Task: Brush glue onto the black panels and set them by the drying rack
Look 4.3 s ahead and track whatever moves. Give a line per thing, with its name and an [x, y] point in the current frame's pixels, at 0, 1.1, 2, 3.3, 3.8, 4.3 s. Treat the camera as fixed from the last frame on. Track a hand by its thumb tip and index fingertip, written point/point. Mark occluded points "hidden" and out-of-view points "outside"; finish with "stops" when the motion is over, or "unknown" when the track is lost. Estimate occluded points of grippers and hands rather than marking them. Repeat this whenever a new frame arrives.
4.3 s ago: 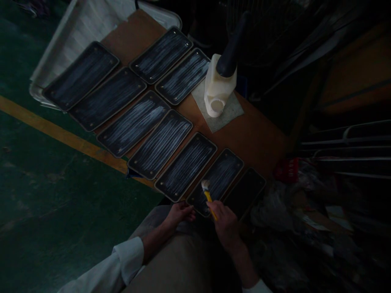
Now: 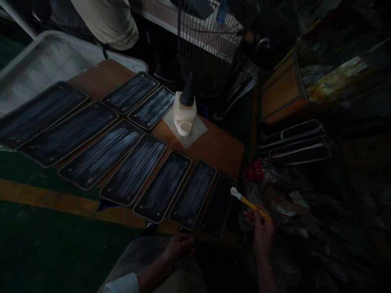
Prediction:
yellow-handled glue brush: [250, 205] [243, 212] [237, 208] [224, 251] [231, 195] [236, 214]
right hand: [255, 208]/[254, 204] [246, 219]/[241, 214] [240, 216]/[235, 210] [230, 258]/[223, 254] [234, 201]/[229, 196] [241, 223]/[236, 217]

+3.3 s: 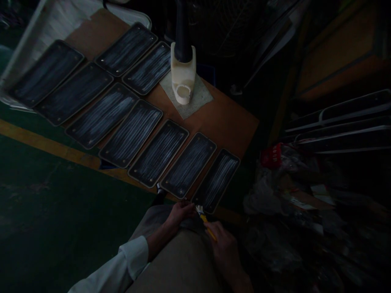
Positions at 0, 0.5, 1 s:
yellow-handled glue brush: [206, 223] [225, 171] [226, 191]
right hand: [211, 231]/[205, 225] [226, 178]/[222, 172] [229, 200]/[225, 194]

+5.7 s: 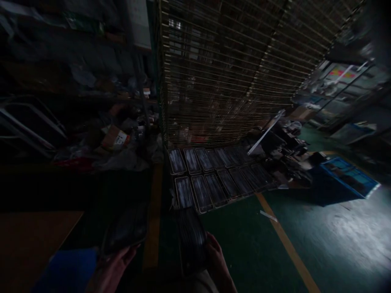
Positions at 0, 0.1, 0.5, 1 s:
black rectangular panel: hidden [202, 240] [236, 227] [217, 188]
black rectangular panel: [126, 229] [143, 229] [201, 209] [189, 190]
left hand: [125, 249]/[124, 243] [146, 245]/[143, 240] [206, 218]/[201, 214] [195, 203]/[190, 201]

